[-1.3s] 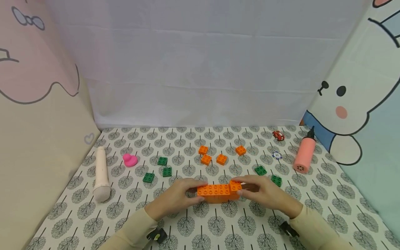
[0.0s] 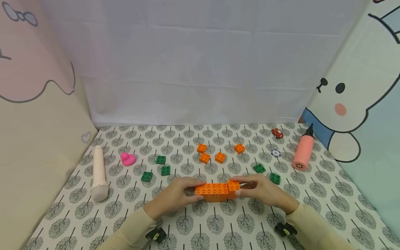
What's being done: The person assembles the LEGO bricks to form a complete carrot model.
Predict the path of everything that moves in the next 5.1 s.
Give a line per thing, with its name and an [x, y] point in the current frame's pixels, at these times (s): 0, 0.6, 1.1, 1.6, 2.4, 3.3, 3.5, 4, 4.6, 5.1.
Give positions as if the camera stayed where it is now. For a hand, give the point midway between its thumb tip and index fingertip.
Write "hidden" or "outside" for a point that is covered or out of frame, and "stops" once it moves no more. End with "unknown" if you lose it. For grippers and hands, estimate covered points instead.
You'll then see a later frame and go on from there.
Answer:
small orange square brick: [239, 149] [239, 149] [239, 149] [239, 149] [239, 149] [239, 149] [239, 149] [240, 147] [240, 147] [232, 155]
right hand: [233, 186] [233, 185] [232, 185] [232, 186] [227, 186] [226, 186] [227, 185] [235, 146] [236, 147] [227, 155]

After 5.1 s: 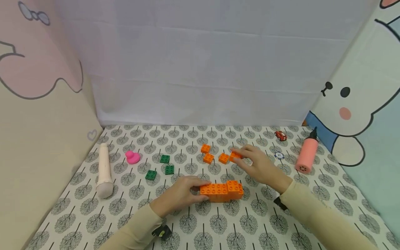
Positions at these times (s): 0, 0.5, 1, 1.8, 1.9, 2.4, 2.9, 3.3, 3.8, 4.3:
small orange square brick: [236, 156] [224, 178] [222, 186] stops
small orange square brick: [209, 158] [209, 158] [209, 158] [209, 158] [209, 158] [209, 158] [209, 158] [209, 159] [206, 162] [208, 182]
left hand: [209, 190] [209, 190] [209, 190] [209, 190] [209, 190] [209, 191] [208, 164] [211, 158] [207, 162] [210, 181]
right hand: [231, 155] [220, 179] [219, 186] [219, 187] [219, 187] [227, 186] [229, 186] unknown

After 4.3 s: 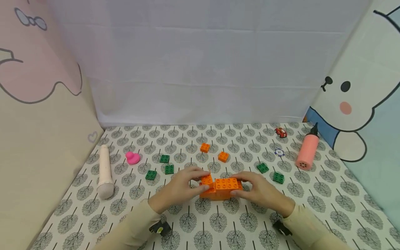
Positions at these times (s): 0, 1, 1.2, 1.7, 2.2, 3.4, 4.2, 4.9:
small orange square brick: [223, 157] [223, 157] [223, 157] [223, 157] [223, 157] [223, 157] [219, 162] [224, 179]
left hand: [209, 180] [210, 185] [211, 186] [211, 185] [212, 186] [223, 157] [220, 162] [225, 181]

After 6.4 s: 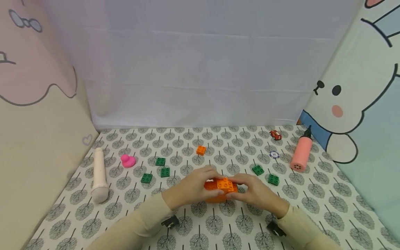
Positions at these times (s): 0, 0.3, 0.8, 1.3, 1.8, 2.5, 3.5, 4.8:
small orange square brick: [201, 150] [201, 150] [201, 150] [199, 151] [201, 165] [210, 183] stops
left hand: [223, 185] [206, 159] [203, 149] [200, 150] [203, 165] [210, 183] [210, 185] [167, 172]

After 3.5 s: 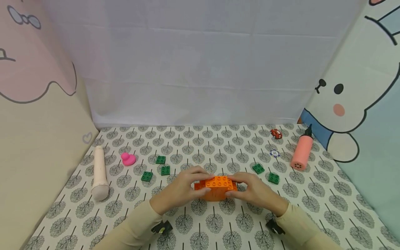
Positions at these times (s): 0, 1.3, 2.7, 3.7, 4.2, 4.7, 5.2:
small green square brick: [165, 171] [165, 170] [201, 177] [205, 181] stops
left hand: [211, 184] [167, 170] [200, 178] [204, 182] [204, 182] [169, 177] [146, 177]

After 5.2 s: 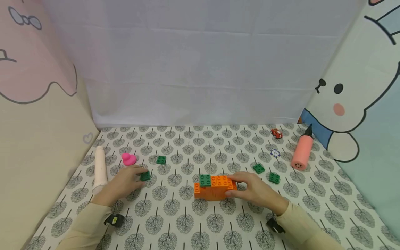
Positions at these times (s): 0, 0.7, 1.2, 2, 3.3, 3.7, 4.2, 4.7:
small green square brick: [145, 176] [169, 166] [208, 172] [217, 180] stops
small green square brick: [274, 178] [274, 178] [274, 178] [274, 178] hidden [277, 178] [279, 177] [268, 167]
left hand: [146, 177] [169, 167] [209, 173] [217, 180] [217, 182] [217, 182] [207, 181] [206, 182]
right hand: [224, 184] [224, 184] [223, 185] [223, 185] [249, 175] [271, 179] [276, 177] [265, 167]

